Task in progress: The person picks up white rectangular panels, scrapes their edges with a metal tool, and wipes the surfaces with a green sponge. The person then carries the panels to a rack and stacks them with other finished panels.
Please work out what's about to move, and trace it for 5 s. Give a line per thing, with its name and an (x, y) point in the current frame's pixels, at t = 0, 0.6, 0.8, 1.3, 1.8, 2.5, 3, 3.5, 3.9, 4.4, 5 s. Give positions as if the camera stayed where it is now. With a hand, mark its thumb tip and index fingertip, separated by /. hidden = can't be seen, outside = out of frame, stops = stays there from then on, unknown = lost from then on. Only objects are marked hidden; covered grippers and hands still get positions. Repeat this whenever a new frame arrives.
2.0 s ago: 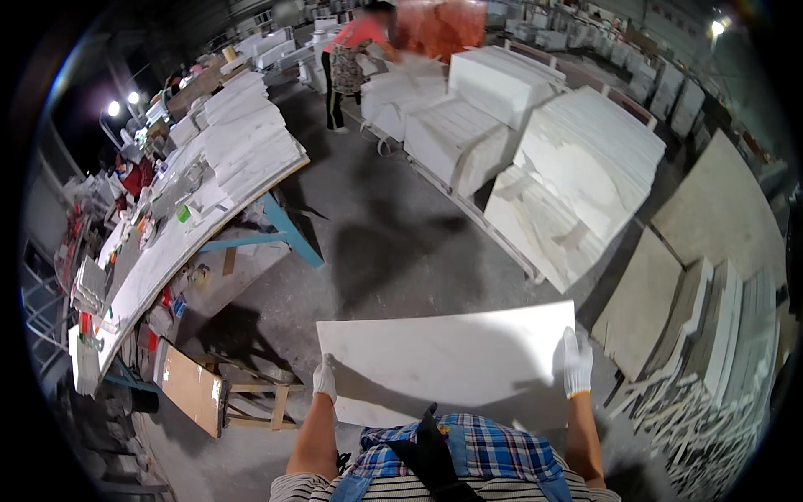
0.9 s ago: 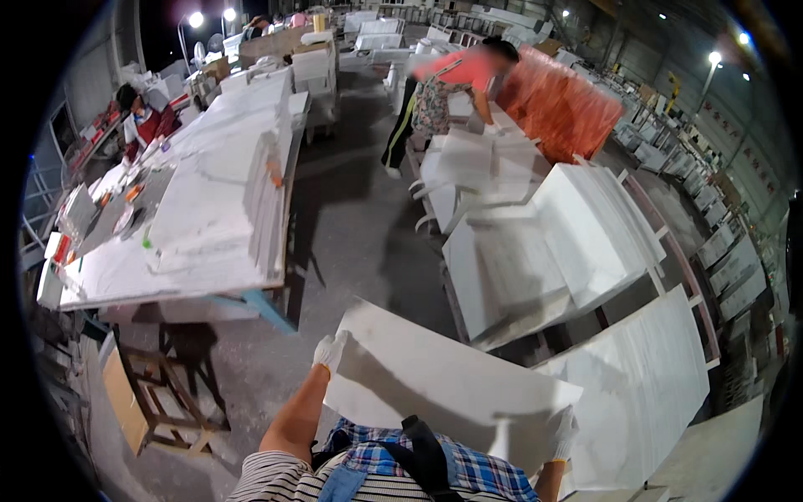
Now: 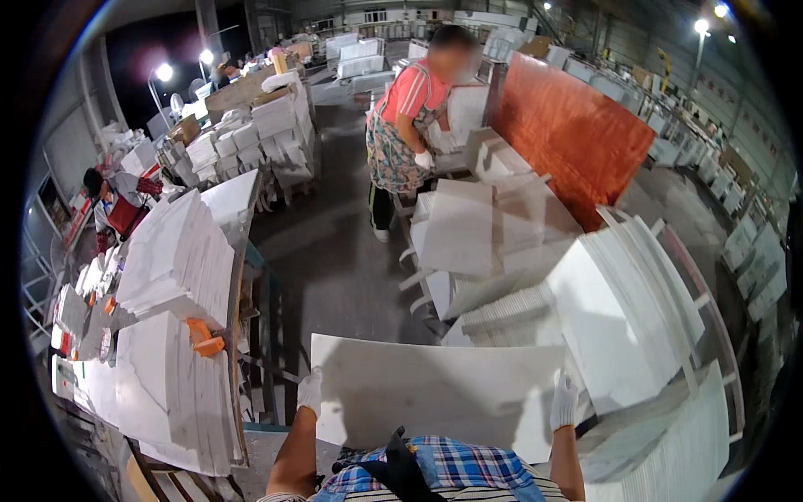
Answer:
white rectangular marble panel: (437, 392) (403, 288) (402, 271) (403, 219) (422, 210) (423, 211) (420, 224) (417, 201) (416, 185) (424, 194) (411, 173)
left hand: (315, 369)/(319, 380) (315, 279)/(318, 292) (318, 263)/(319, 276) (335, 216)/(336, 231) (368, 195)/(365, 207) (378, 202)/(379, 205) (387, 197)/(387, 202) (393, 173)/(392, 181) (403, 167)/(403, 172) (419, 160)/(418, 169) (431, 138)/(431, 143)
right hand: (563, 372)/(553, 380) (511, 267)/(507, 274) (501, 244)/(502, 251) (501, 202)/(503, 210) (523, 212)/(520, 218) (494, 214)/(499, 227) (493, 259)/(494, 266) (477, 223)/(478, 230) (454, 195)/(448, 203) (453, 220)/(447, 228) (406, 220)/(408, 223)

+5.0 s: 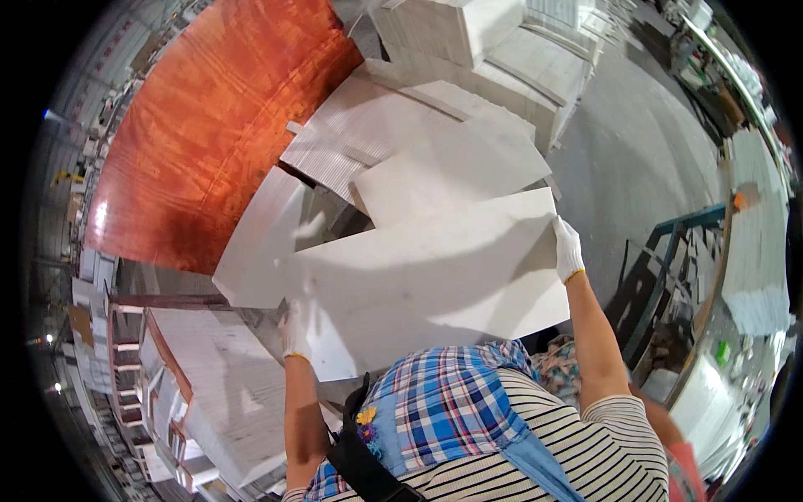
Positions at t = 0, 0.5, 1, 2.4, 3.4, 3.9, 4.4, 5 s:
white rectangular marble panel: (427, 286) (427, 278) (432, 268) (438, 257) (442, 260) (441, 262) (446, 238) (464, 180)
left hand: (293, 299)/(297, 304) (286, 282)/(292, 282) (291, 261)/(300, 262) (302, 250)/(313, 266) (307, 248)/(316, 267) (311, 251)/(320, 269) (309, 231)/(319, 235) (293, 165)/(305, 176)
right hand: (559, 216)/(547, 221) (563, 230)/(556, 232) (573, 221)/(562, 228) (554, 217)/(591, 218) (556, 225)/(595, 219) (558, 226)/(596, 221) (564, 197)/(602, 192) (585, 160)/(621, 156)

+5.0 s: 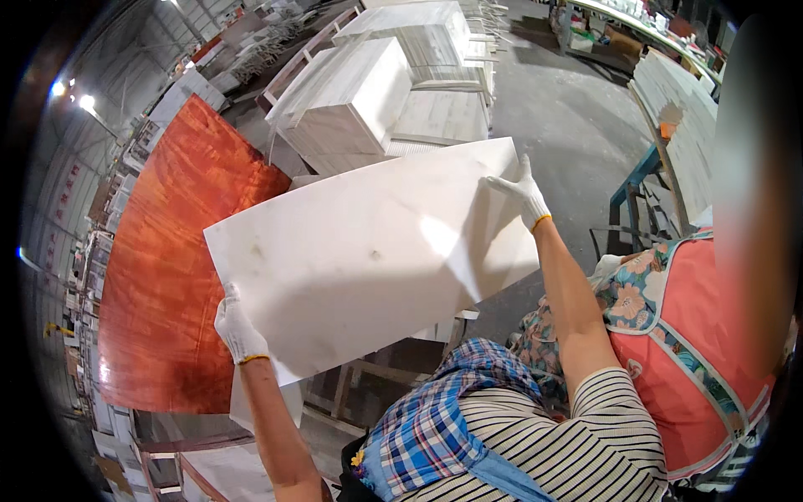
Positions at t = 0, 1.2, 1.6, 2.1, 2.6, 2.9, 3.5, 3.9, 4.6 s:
white rectangular marble panel: (376, 251) (376, 279) (382, 296) (389, 307) (397, 317) (402, 322) (412, 335) (409, 347) (395, 362)
left hand: (230, 283)/(244, 292) (236, 308)/(250, 319) (253, 327)/(265, 328) (266, 345)/(276, 345) (276, 355)/(287, 358) (281, 364)/(290, 366) (305, 389)/(313, 389) (332, 397)/(327, 399) (317, 427)/(323, 423)
right hand: (489, 180)/(527, 158) (502, 187)/(526, 179) (514, 196)/(520, 192) (516, 201)/(514, 200) (506, 207)/(504, 213) (506, 206)/(502, 215) (492, 234)/(493, 240) (479, 229)/(478, 238) (462, 255)/(460, 261)

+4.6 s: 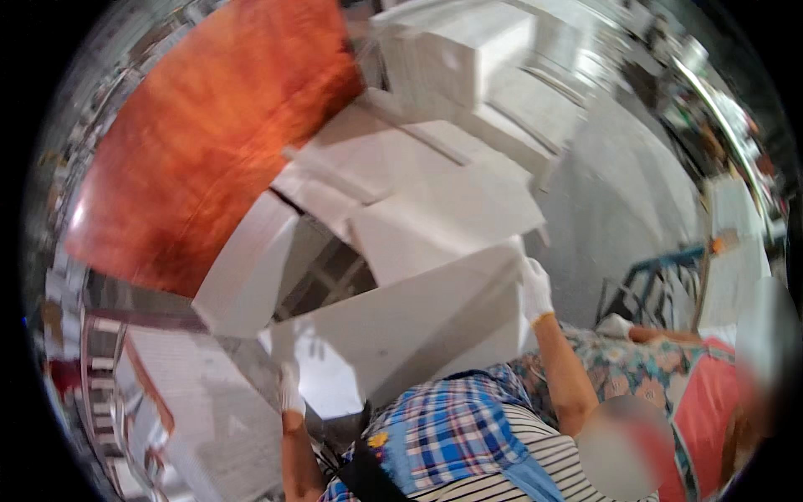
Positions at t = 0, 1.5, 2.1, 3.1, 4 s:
white rectangular marble panel: (404, 329) (445, 314) (417, 316) (328, 335) (288, 298)
left hand: (282, 359)/(288, 354) (308, 346)/(303, 334) (309, 351)/(291, 348) (267, 386)/(268, 385) (261, 366)/(254, 364)
right hand: (526, 258)/(517, 261) (572, 251)/(555, 253) (572, 236)/(550, 234) (438, 217)/(438, 212) (328, 218)/(323, 228)

